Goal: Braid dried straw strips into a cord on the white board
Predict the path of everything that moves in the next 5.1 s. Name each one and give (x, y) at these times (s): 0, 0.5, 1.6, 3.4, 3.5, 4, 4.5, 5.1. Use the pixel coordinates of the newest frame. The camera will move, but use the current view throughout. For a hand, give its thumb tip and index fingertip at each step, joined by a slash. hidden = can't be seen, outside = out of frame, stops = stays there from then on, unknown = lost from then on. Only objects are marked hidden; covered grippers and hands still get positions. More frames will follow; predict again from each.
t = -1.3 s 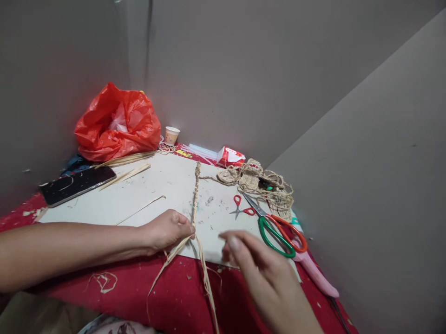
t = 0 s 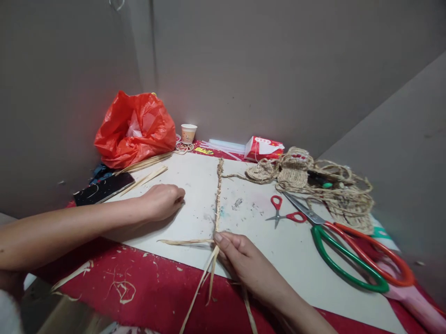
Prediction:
braided straw cord: (218, 209) (213, 209) (215, 205) (227, 214) (228, 215) (227, 217) (217, 219) (217, 210)
thin dried straw strip: (178, 200) (186, 193) (160, 255) (158, 260) (158, 262) (204, 262) (172, 284) (165, 285)
left hand: (180, 204)/(178, 206) (197, 193)/(199, 195) (219, 240)/(208, 242) (215, 255)/(220, 248) (215, 254)/(220, 248) (223, 276)/(215, 266) (87, 286)/(72, 289) (198, 240)/(202, 217)

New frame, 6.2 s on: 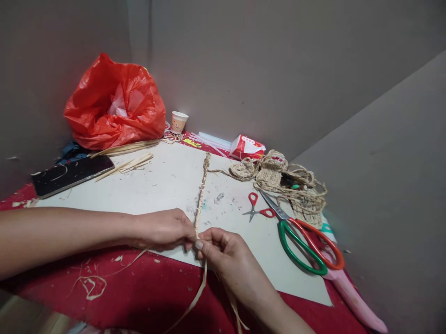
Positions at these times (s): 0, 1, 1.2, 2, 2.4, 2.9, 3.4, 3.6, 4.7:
braided straw cord: (200, 201) (206, 209) (206, 210) (208, 209) (204, 206) (203, 209) (199, 193) (203, 205) (204, 209)
left hand: (197, 239)/(191, 250) (209, 247)/(207, 262) (210, 248)/(207, 262) (214, 244)/(206, 254) (208, 248)/(204, 261) (190, 270)/(195, 269) (208, 256)/(212, 257) (208, 249)/(208, 255) (208, 250)/(200, 263)
right hand: (195, 238)/(197, 252) (222, 248)/(215, 256) (225, 245)/(222, 254) (236, 263)/(227, 245) (206, 242)/(218, 266) (203, 243)/(211, 269) unknown

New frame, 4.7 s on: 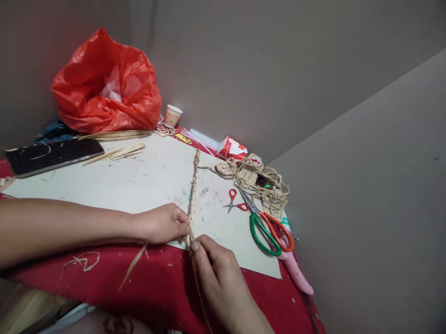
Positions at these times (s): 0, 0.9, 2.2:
braided straw cord: (192, 198) (195, 186) (223, 149)
left hand: (194, 232)/(186, 244) (194, 215)/(192, 224) (181, 185)/(180, 195)

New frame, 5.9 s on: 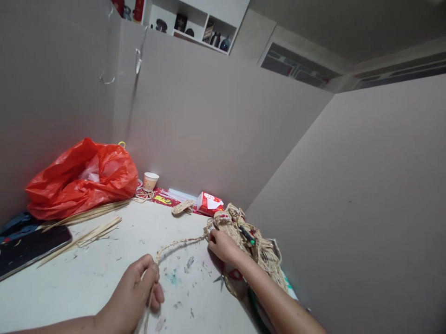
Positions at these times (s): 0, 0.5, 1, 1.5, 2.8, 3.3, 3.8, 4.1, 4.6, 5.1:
braided straw cord: (183, 243) (207, 218) (207, 227) (203, 241) (188, 220) (204, 187) (251, 177) (225, 266) (107, 304) (218, 286)
left hand: (160, 263)/(157, 284) (200, 261)/(203, 261) (208, 228)/(199, 239) (188, 233)/(174, 238) (144, 199)/(131, 206) (78, 141)/(72, 138) (98, 172)/(93, 179) (108, 167)/(97, 177) (154, 199)/(139, 210) (167, 203)/(148, 210)
right hand: (207, 238)/(209, 237) (201, 241)/(191, 248) (210, 253)/(202, 257) (213, 241)/(206, 244) (238, 227)/(229, 222) (347, 184)/(331, 196) unknown

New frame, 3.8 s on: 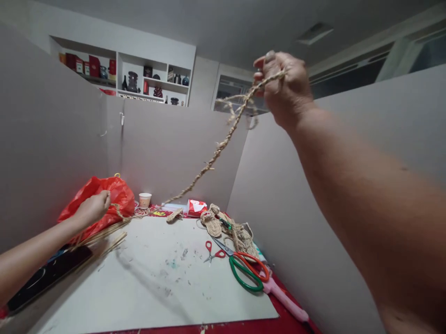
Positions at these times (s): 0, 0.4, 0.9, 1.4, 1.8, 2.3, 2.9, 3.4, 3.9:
braided straw cord: (195, 181) (190, 226) (136, 255) (195, 246) (178, 239) (178, 226) (171, 226) (172, 237) (177, 237)
left hand: (112, 198)/(109, 204) (122, 192)/(116, 199) (150, 199)/(144, 207) (159, 206)/(149, 213) (170, 218)/(161, 225) (175, 231)/(173, 239) (165, 243)/(167, 245) (173, 254)/(174, 257) (175, 254)/(176, 255)
right hand: (263, 59)/(249, 71) (235, 127)/(231, 140) (163, 244)/(172, 248) (234, 170)/(233, 171) (175, 230)/(175, 233) (186, 219)/(189, 222) (180, 225)/(175, 221) (173, 239)/(173, 241) (181, 237)/(187, 239)

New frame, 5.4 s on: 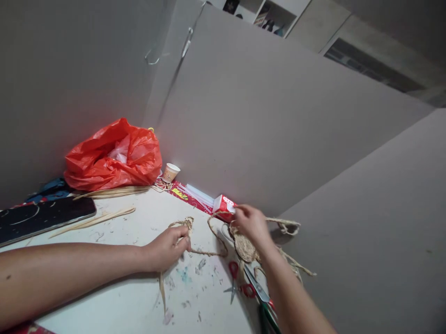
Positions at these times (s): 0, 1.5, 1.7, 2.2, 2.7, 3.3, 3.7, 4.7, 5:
braided straw cord: (202, 251) (196, 218) (194, 216) (194, 230) (210, 237) (200, 217) (200, 220) (199, 216) (196, 217)
left hand: (186, 242)/(188, 251) (202, 228)/(200, 228) (198, 232)/(197, 229) (191, 225)/(192, 225) (191, 223)/(192, 224) (197, 225)/(198, 226) (197, 224)/(197, 230) (200, 227)/(196, 230) (200, 230)/(194, 234)
right hand: (232, 211)/(231, 207) (194, 208)/(195, 207) (192, 210)/(194, 209) (209, 256)/(206, 263) (254, 297)/(251, 310) (194, 221)/(195, 232) (195, 226)/(201, 233) (194, 233)/(195, 234) (194, 229)/(199, 237)

